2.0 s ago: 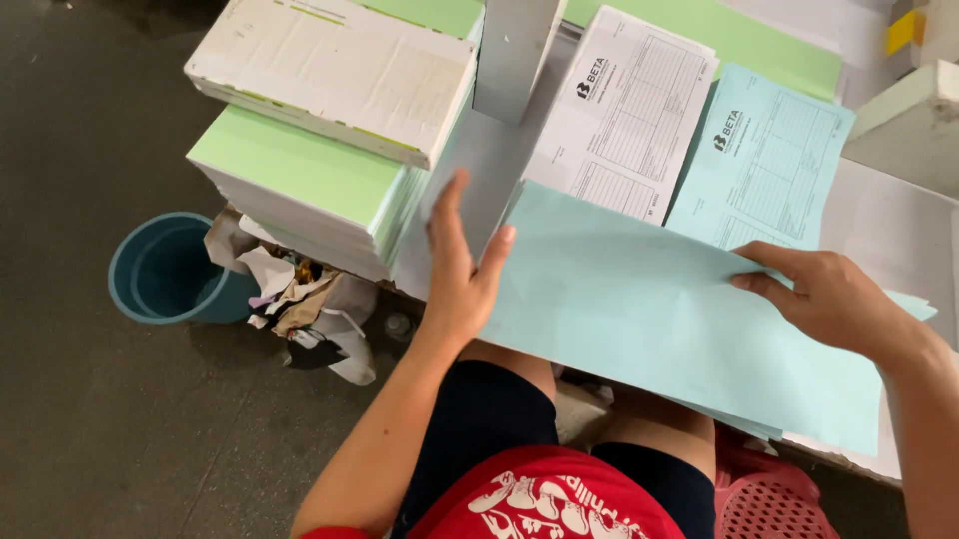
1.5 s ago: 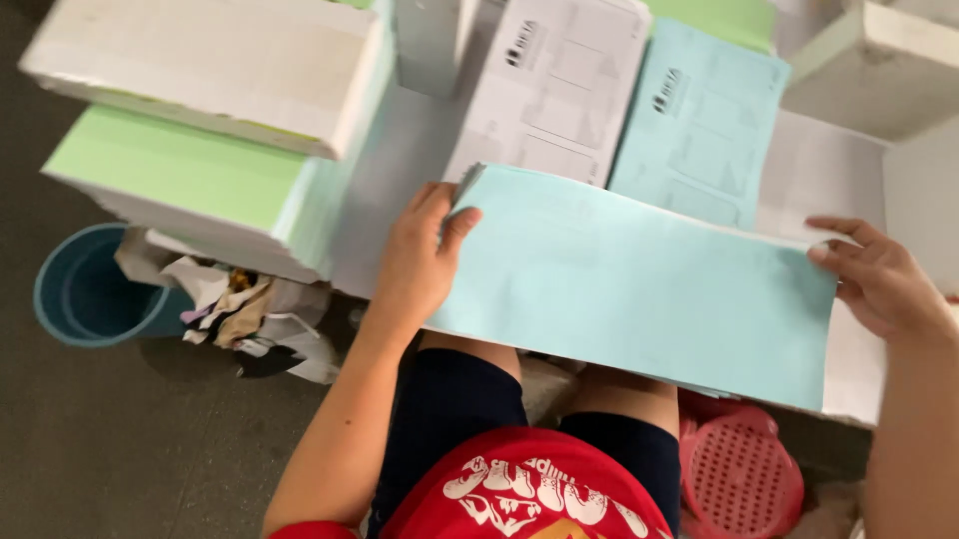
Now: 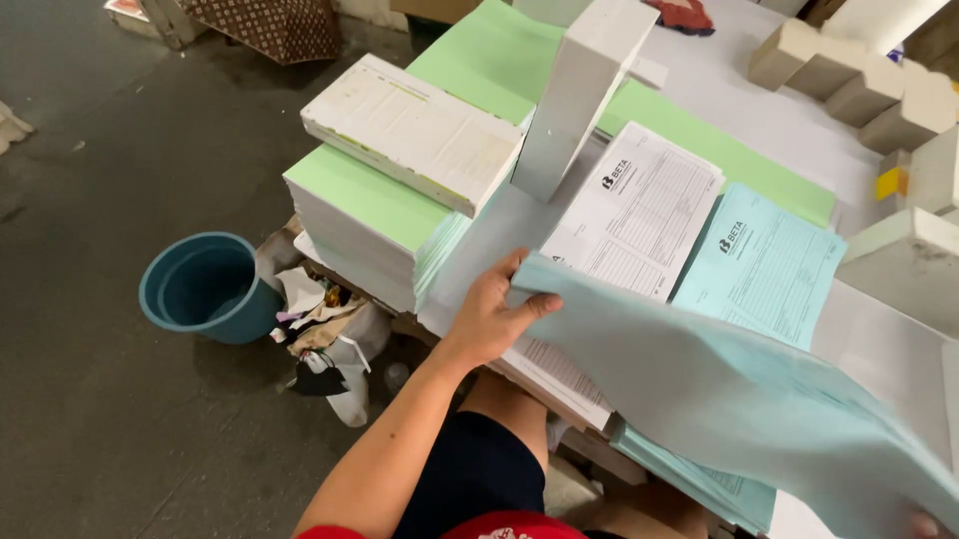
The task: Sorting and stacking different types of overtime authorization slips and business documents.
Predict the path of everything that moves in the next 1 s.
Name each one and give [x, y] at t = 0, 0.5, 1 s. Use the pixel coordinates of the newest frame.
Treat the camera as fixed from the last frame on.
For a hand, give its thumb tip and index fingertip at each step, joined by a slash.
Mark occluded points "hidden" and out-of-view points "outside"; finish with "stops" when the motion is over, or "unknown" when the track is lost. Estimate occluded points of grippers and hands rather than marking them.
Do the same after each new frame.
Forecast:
stack of blue and white forms: [734, 389] [758, 395] [784, 392]
left hand: [565, 299]/[558, 256] [581, 292]/[571, 249] [588, 300]/[580, 261]

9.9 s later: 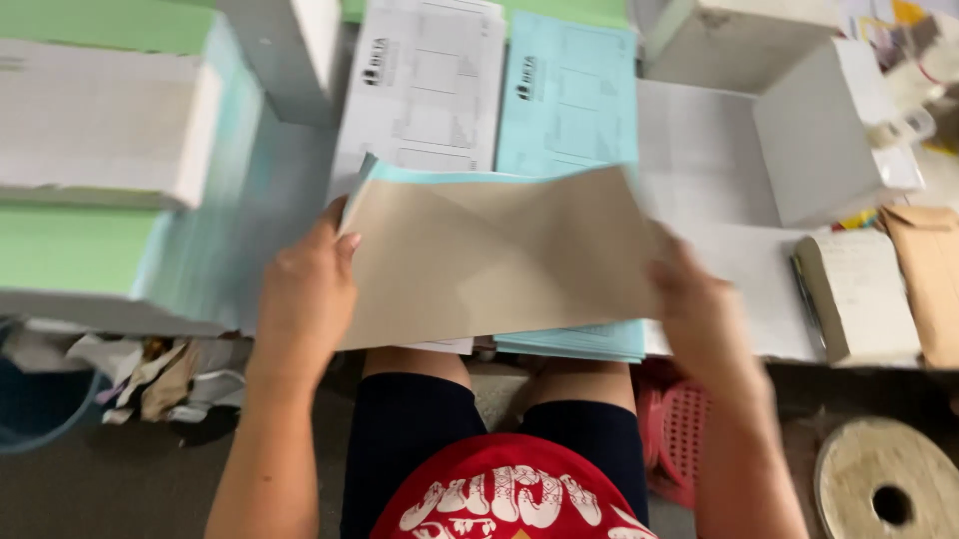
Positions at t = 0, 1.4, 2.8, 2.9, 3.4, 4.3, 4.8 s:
stack of blue and white forms: [465, 177] [538, 303] [531, 200] [502, 206] [456, 188] [442, 196] [445, 273]
brown cardboard sheet: [502, 258] [516, 248] [503, 299] [491, 297] [469, 296] [456, 290] [796, 144]
left hand: [356, 232]/[339, 205] [300, 228]/[307, 253] [233, 330]/[192, 294] [265, 294]/[209, 250] [280, 291]/[239, 264] [317, 266]/[277, 259] [293, 259]/[271, 248]
right hand: [664, 275]/[667, 232] [754, 328]/[733, 284] [751, 314]/[752, 285] [700, 306]/[713, 279] [683, 288]/[725, 227] [627, 232]/[660, 201] [883, 354]/[883, 344]

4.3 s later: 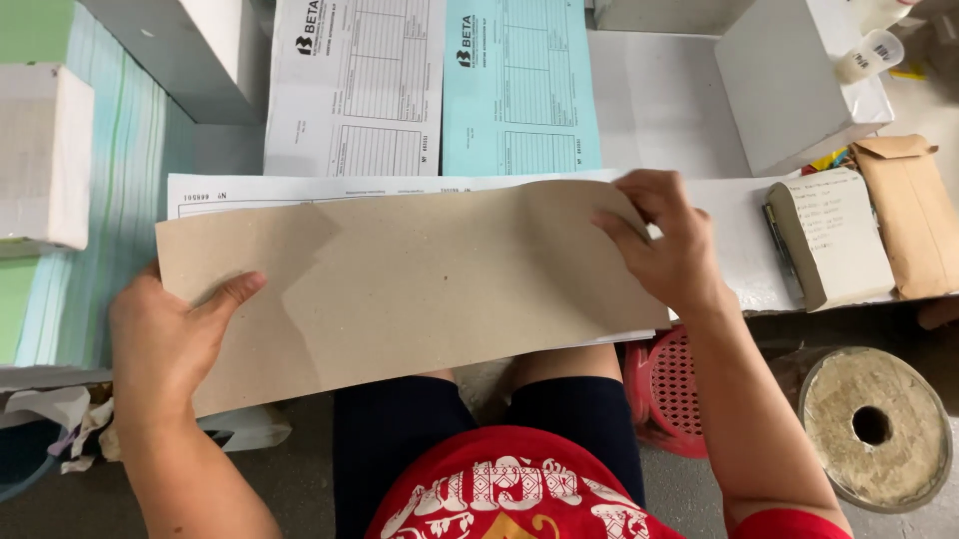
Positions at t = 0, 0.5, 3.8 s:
stack of blue and white forms: [397, 187] [413, 268] [239, 276]
brown cardboard sheet: [420, 292] [776, 102] [616, 147]
left hand: [268, 276]/[224, 271] [241, 270]/[216, 259] [142, 252]/[236, 231]
right hand: [601, 210]/[633, 174] [869, 315]/[870, 305] unknown

